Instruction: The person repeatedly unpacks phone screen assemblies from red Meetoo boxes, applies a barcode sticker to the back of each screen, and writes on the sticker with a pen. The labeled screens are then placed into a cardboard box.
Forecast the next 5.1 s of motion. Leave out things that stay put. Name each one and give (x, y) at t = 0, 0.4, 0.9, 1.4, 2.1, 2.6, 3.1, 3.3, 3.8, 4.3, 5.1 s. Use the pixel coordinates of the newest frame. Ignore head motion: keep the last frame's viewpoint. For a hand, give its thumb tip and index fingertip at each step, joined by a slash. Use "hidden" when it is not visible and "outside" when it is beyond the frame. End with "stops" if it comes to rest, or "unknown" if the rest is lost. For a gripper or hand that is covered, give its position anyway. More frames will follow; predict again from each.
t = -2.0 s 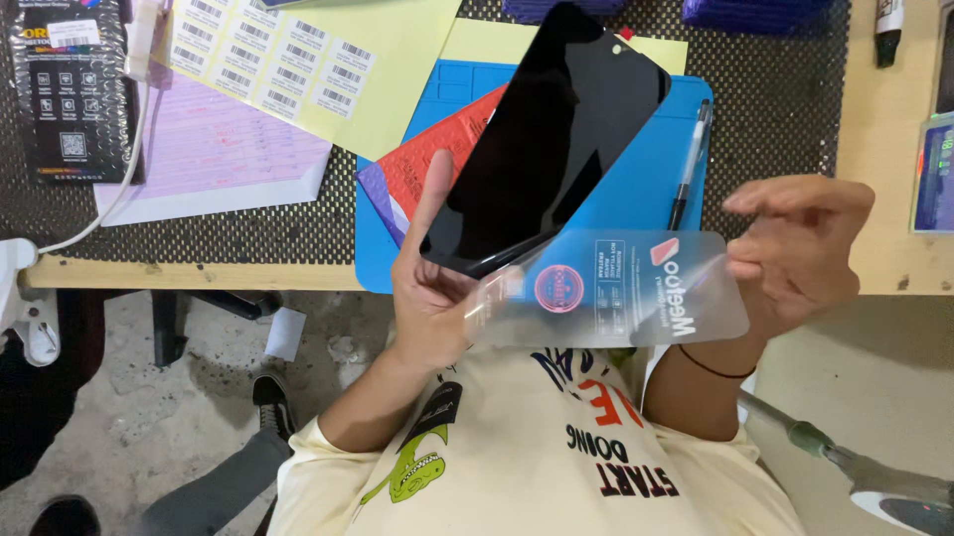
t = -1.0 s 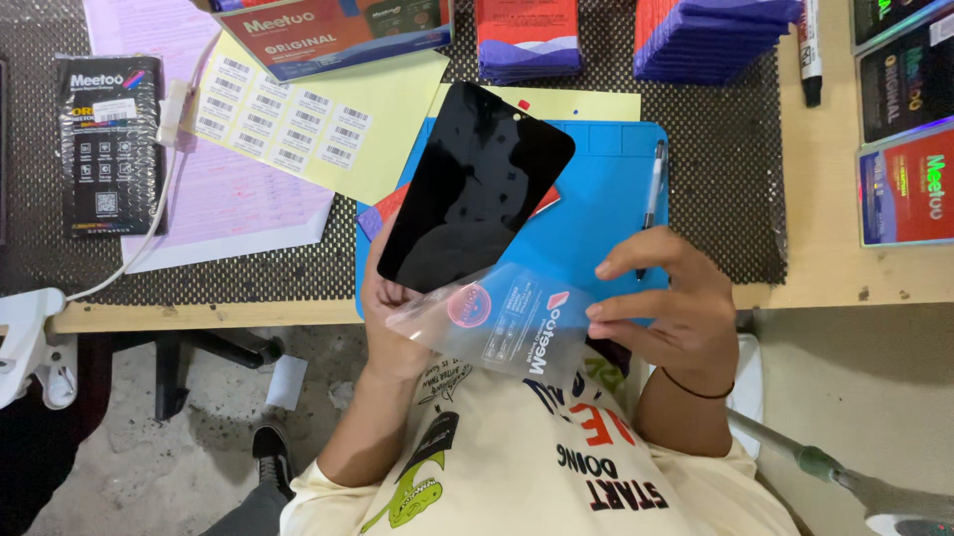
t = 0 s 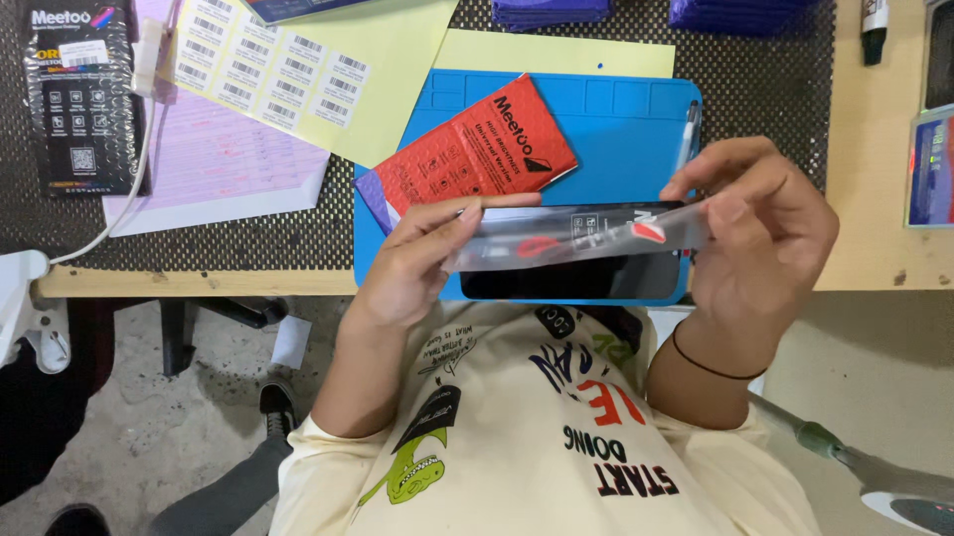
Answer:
phone screen assembly: (569, 253) (552, 248) (559, 201) (568, 179) (561, 211) (584, 278) (240, 190) (239, 191) (249, 190) (255, 186) (231, 185)
clear printed protective film: (574, 237) (552, 248) (581, 228) (568, 179) (561, 211) hidden hidden hidden hidden hidden hidden
left hand: (480, 213)/(530, 199) (454, 208)/(505, 202) (481, 228)/(513, 196) (475, 234)/(506, 182) (456, 248)/(495, 210) (468, 330)/(564, 280) (285, 229)/(256, 199) (280, 224)/(255, 204) (284, 221)/(266, 203) (282, 223)/(268, 198) (293, 218)/(257, 185)
right hand: (723, 199)/(718, 219) (691, 226)/(686, 241) (708, 198)/(701, 211) (546, 311)/(519, 268) (715, 196)/(720, 120) (603, 277)/(674, 259) (342, 118)/(338, 102) (320, 114)/(319, 95) (326, 113)/(326, 94) (325, 115)/(327, 95) (350, 126)/(343, 102)

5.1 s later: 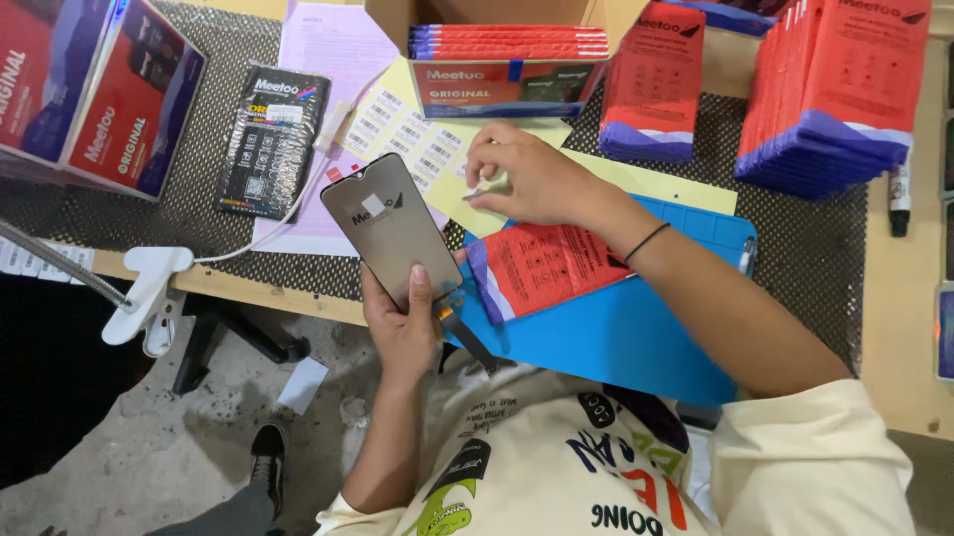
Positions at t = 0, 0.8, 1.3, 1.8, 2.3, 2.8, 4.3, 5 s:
phone screen assembly: (392, 232) (625, 295) (625, 304) (598, 298) (583, 309) (578, 295) stops
white barcode sticker: (483, 189) (653, 347) (625, 321) (600, 314) (579, 324) (584, 311) (593, 314) (590, 318)
black and clear pen: (747, 261) (747, 261) (747, 261) (747, 261) (740, 293) (748, 387) (700, 365) (703, 367)
left hand: (430, 266)/(408, 236) (626, 351)/(624, 305) (635, 345)/(631, 314) (571, 298)/(588, 272) (612, 326)/(588, 301) (554, 310)/(556, 272) (579, 324)/(576, 284) (573, 329)/(571, 293)
right hand: (476, 206)/(477, 188) (666, 351)/(681, 345) (645, 317)/(713, 267) (678, 323)/(691, 287) (739, 329)/(743, 309) (699, 361)/(716, 362) (634, 302)/(646, 339) (637, 305)/(646, 339)

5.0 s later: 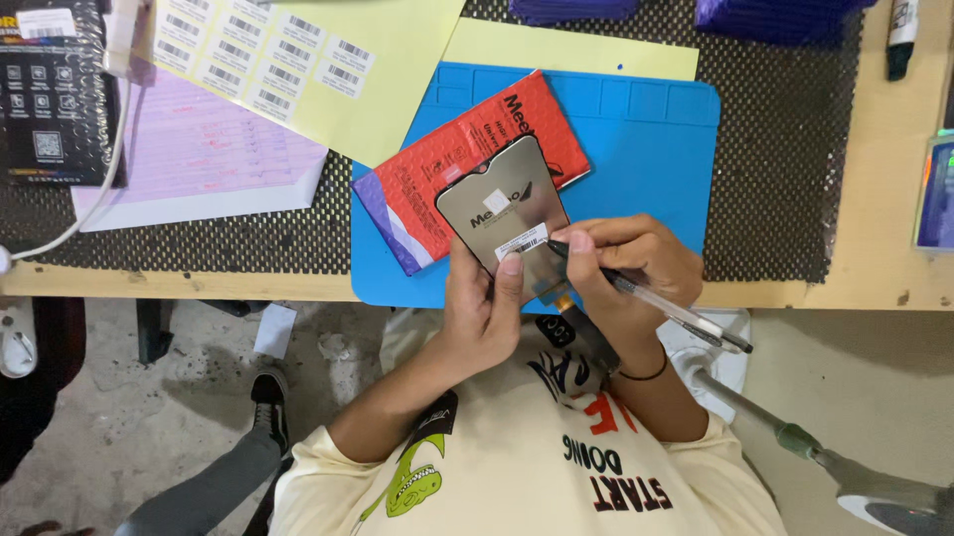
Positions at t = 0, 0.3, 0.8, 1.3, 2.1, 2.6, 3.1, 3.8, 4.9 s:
phone screen assembly: (510, 223) (513, 223) (512, 229) (526, 238) (667, 223) (775, 174) (642, 194) hidden hidden
red Meetoo bubble pouch: (459, 167) (459, 167) (459, 167) (459, 167) (472, 166) (521, 220) (512, 228) outside outside
white barcode sticker: (522, 243) (525, 242) (520, 248) (534, 251) (658, 230) (766, 175) hidden hidden hidden
black and clear pen: (650, 296) (650, 302) (682, 297) (651, 167) stops
left hand: (505, 259)/(496, 215) (508, 260)/(504, 219) (504, 257)/(504, 211) (509, 258)/(522, 218) (566, 220)/(514, 117) (585, 285)/(545, 158) (583, 259)/(574, 190) outside outside
right hand: (571, 225)/(585, 264) (569, 226)/(586, 266) (613, 230)/(633, 281) (651, 182)/(694, 174) (764, 215)/(792, 163) (864, 219)/(901, 181) (705, 251)/(673, 184) (624, 239)/(656, 177) (608, 256)/(583, 253)

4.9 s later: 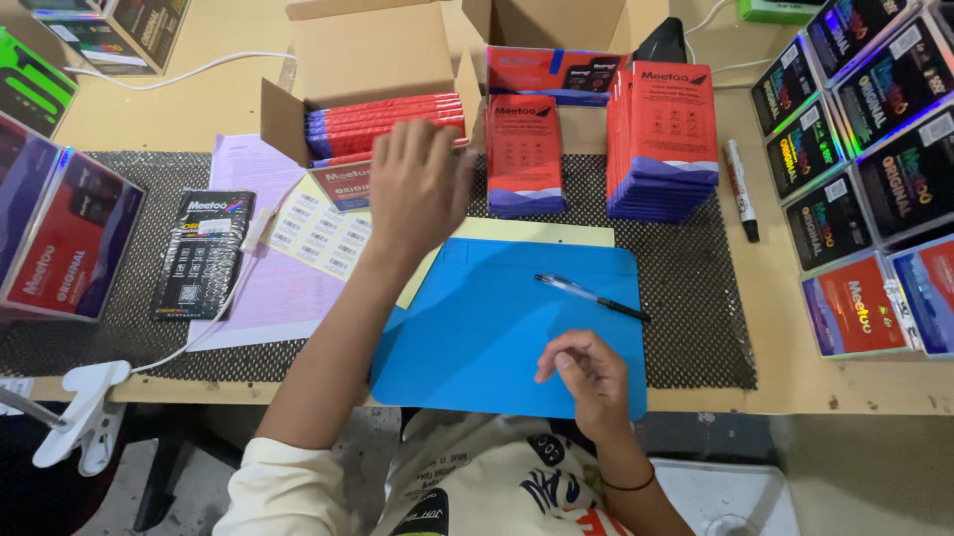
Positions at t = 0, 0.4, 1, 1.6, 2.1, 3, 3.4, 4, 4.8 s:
red Meetoo bubble pouch: (523, 149) (523, 149) (531, 330) (489, 346) (488, 326) (463, 295) stops
phone screen assembly: hidden hidden hidden hidden (604, 331) (531, 314) (560, 287) (547, 279) (540, 291)
left hand: (474, 152)/(453, 143) (507, 188)/(483, 195) (460, 345)/(466, 336) (503, 375)/(509, 312) (514, 368)/(510, 308) (493, 348)/(506, 334) (534, 394)/(537, 367) (513, 370)/(528, 405) (538, 396)/(533, 372)
right hand: (562, 355)/(546, 355) (561, 351)/(550, 347) (610, 336)/(630, 284) (607, 351)/(589, 336) (634, 327)/(628, 327) (549, 375)/(538, 354) (576, 361)/(565, 338) (571, 347)/(556, 330) (557, 361)/(545, 346)

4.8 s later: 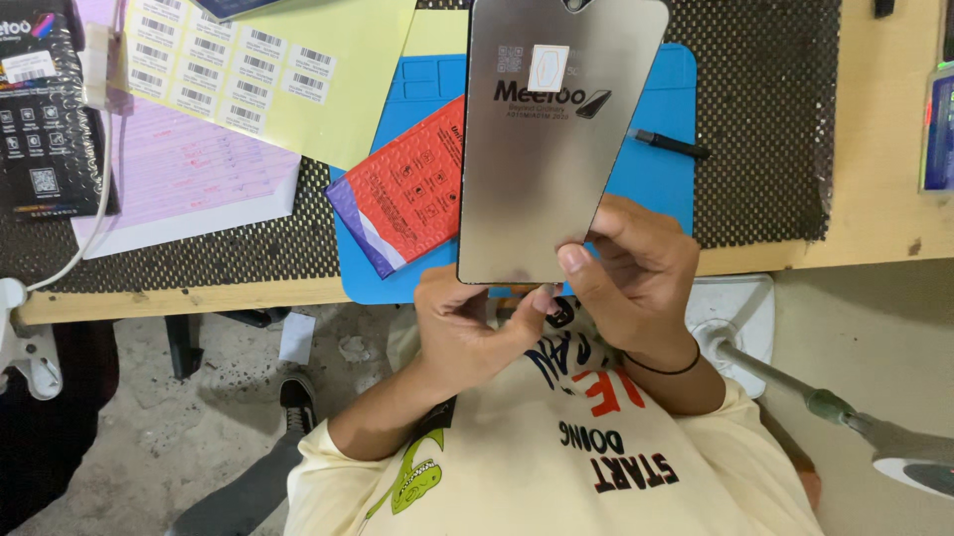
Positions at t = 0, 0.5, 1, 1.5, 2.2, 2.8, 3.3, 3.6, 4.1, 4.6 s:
phone screen assembly: (549, 141) (608, 114) (610, 94) (549, 112) (528, 138) (544, 176) (513, 199) (482, 255) (396, 266) (552, 187)
left hand: (547, 293)/(540, 265) (544, 295)/(572, 279) (552, 348)/(564, 348) (540, 336)/(560, 327) (546, 323)/(552, 317) (538, 344)/(550, 336) (526, 322)/(549, 338) (535, 358)/(527, 325) (243, 338)/(282, 281) (503, 260)/(451, 194)
right hand: (574, 248)/(557, 227) (622, 206)/(611, 182) (630, 168)/(614, 150) (569, 203)/(556, 194) (566, 228)/(546, 213) (581, 301)/(558, 299) (573, 300)/(550, 296) (555, 288)/(510, 282) (514, 247)/(522, 180) (672, 139)/(679, 136)

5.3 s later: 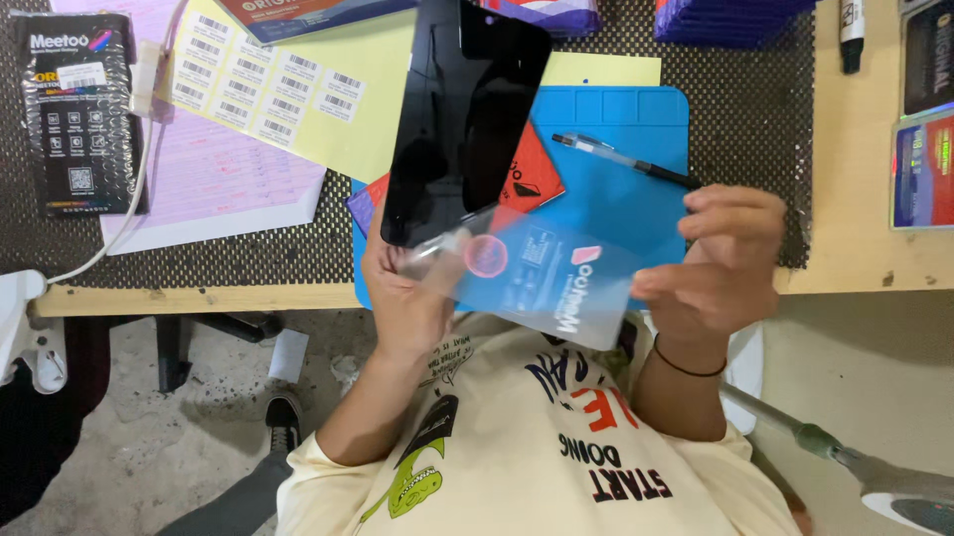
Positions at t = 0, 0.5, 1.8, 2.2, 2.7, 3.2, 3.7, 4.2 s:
phone screen assembly: (462, 127) (529, 183) (570, 246) (567, 257) (565, 265) (568, 216) (544, 184) (530, 186)
clear printed protective film: (537, 275) (556, 304) (582, 243) (576, 232) (557, 266) (583, 244) (544, 184) (530, 186)
left hand: (470, 244)/(420, 179) (483, 295)/(444, 203) (519, 268)/(537, 223) (494, 218)/(534, 211) (476, 212)/(521, 210) (489, 231)/(516, 219) (453, 215)/(491, 183) (445, 223)/(479, 188)
right hand: (644, 292)/(638, 276) (671, 269)/(665, 263) (679, 188)/(676, 207) (701, 194)/(694, 212) (678, 262)/(674, 272) (703, 234)/(695, 240) (652, 225)/(646, 207) (537, 236)/(513, 202)

